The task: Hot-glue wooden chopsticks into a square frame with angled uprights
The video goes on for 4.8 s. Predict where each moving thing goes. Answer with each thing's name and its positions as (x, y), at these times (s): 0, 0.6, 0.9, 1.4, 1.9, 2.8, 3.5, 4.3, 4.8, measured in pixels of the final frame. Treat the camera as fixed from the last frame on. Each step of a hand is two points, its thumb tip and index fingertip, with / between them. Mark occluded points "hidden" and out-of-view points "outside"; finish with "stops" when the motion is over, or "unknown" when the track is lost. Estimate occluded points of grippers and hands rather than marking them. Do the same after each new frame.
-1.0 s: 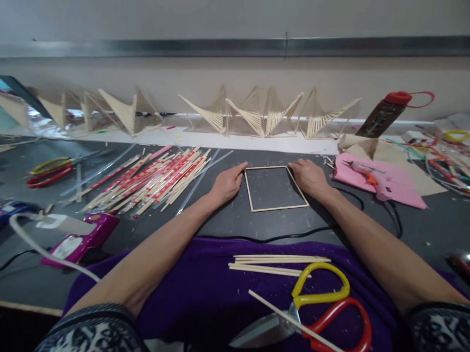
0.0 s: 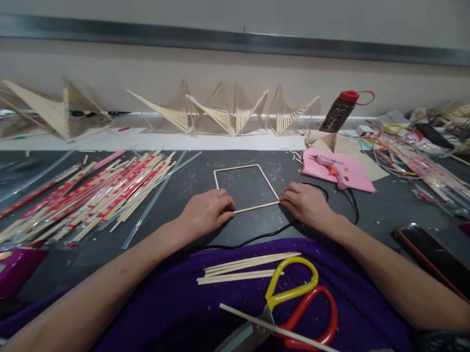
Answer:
left hand: (232, 213)/(230, 212) (231, 209)/(230, 214) (231, 209)/(230, 214) (232, 208)/(229, 213) (231, 204)/(228, 208) (227, 203)/(225, 207) (231, 208)/(227, 210) (208, 160)/(214, 153) (215, 170)/(221, 166)
right hand: (282, 201)/(283, 202) (283, 203)/(281, 205) (283, 204)/(282, 206) (281, 202)/(280, 205) (281, 195)/(278, 197) (283, 201)/(280, 201) (283, 203)/(281, 204) (274, 206)/(272, 205) (273, 208)/(271, 206)

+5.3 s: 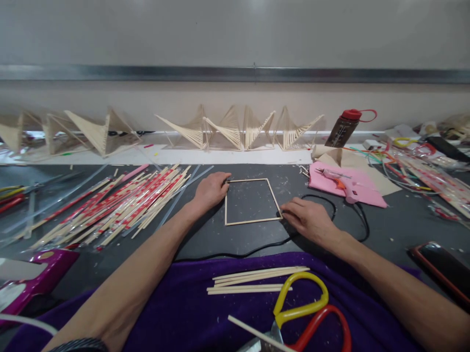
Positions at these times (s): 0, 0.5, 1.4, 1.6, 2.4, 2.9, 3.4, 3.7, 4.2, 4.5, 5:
left hand: (228, 183)/(231, 175) (263, 178)/(266, 176) (238, 174)/(241, 172) (225, 178)/(230, 175) (224, 183)/(231, 181) (226, 189)/(233, 188) (224, 186)/(233, 179) (225, 185)/(231, 179) (224, 184)/(225, 184) (228, 186)/(229, 186) (225, 185)/(229, 185)
right hand: (285, 214)/(281, 211) (272, 179)/(272, 179) (291, 161)/(288, 158) (280, 172)/(274, 168) (272, 184)/(267, 181) (274, 184)/(268, 183) (276, 177)/(271, 172) (292, 166)/(291, 166) (286, 179)/(287, 181) (277, 182)/(274, 179) (276, 184)/(269, 181)

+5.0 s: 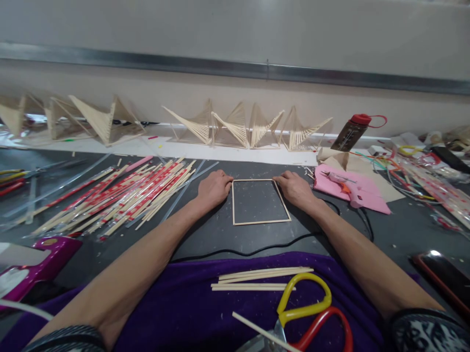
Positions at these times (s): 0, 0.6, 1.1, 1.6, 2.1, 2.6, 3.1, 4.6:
left hand: (231, 182)/(233, 182) (231, 182)/(233, 182) (231, 181)/(233, 181) (231, 183)/(234, 183) (232, 182)/(234, 181) (265, 222)/(259, 220) (262, 214)/(255, 218) (229, 189)/(228, 188)
right hand: (281, 184)/(274, 181) (280, 184)/(276, 183) (280, 184)/(277, 184) (288, 177)/(289, 179) (292, 188)/(290, 189) (303, 211)/(300, 211) (301, 211)/(298, 212) (292, 216)/(288, 210)

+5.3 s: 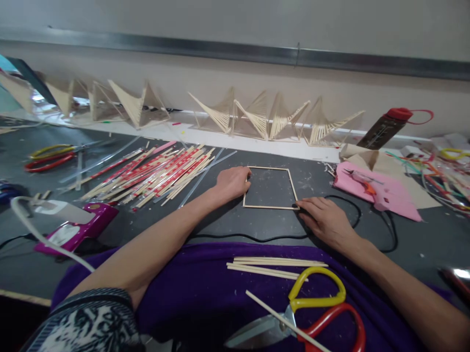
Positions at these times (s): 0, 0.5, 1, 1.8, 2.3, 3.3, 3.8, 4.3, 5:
left hand: (248, 183)/(249, 177) (244, 191)/(249, 191) (243, 207)/(248, 207) (244, 205)/(246, 208) (254, 207)/(256, 205) (253, 192)/(255, 192) (244, 166)/(244, 170) (246, 167)/(245, 168) (247, 166)/(246, 165)
right hand: (301, 214)/(296, 205) (301, 215)/(296, 205) (302, 216)/(296, 206) (300, 213)/(295, 204) (300, 212)/(294, 207) (299, 210)/(294, 208) (298, 212)/(294, 207) (299, 210)/(296, 207) (377, 173)/(377, 175)

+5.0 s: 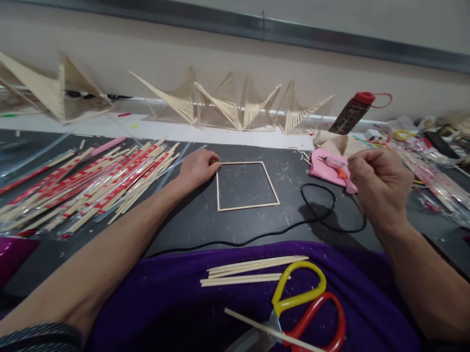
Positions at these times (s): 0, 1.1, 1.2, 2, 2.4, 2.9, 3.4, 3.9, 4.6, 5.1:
left hand: (219, 163)/(218, 162) (236, 164)/(237, 163) (240, 165)/(240, 165) (288, 232)/(286, 217) (340, 292)/(323, 257) (309, 291)/(304, 272) (232, 236)/(237, 226) (229, 259)/(231, 248) (192, 325)/(199, 276) (197, 281)/(205, 242)
right hand: (350, 162)/(349, 164) (284, 200)/(279, 201) (284, 200)/(279, 200) (285, 200)/(281, 196) (298, 210)/(293, 204) (299, 214)/(292, 209) (322, 213)/(316, 207) (324, 221)/(317, 215) (343, 268)/(325, 241) (337, 243)/(320, 222)

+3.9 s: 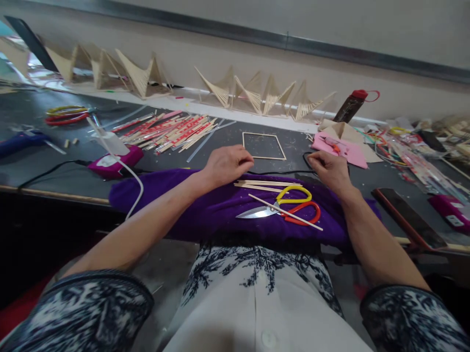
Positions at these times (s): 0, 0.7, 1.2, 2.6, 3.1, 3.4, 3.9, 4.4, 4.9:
left hand: (250, 162)/(250, 164) (223, 202)/(227, 184) (226, 185)/(230, 171) (226, 185)/(228, 172) (226, 188)/(229, 174) (225, 185)/(228, 173) (226, 184)/(229, 171) (238, 133)/(237, 121) (263, 90)/(265, 87)
right hand: (311, 160)/(308, 160) (322, 194)/(312, 180) (321, 184)/(311, 173) (317, 181)/(311, 177) (314, 182)/(314, 182) (314, 179)/(313, 180) (315, 178)/(315, 176) (315, 180)/(313, 176) (317, 182)/(316, 179)

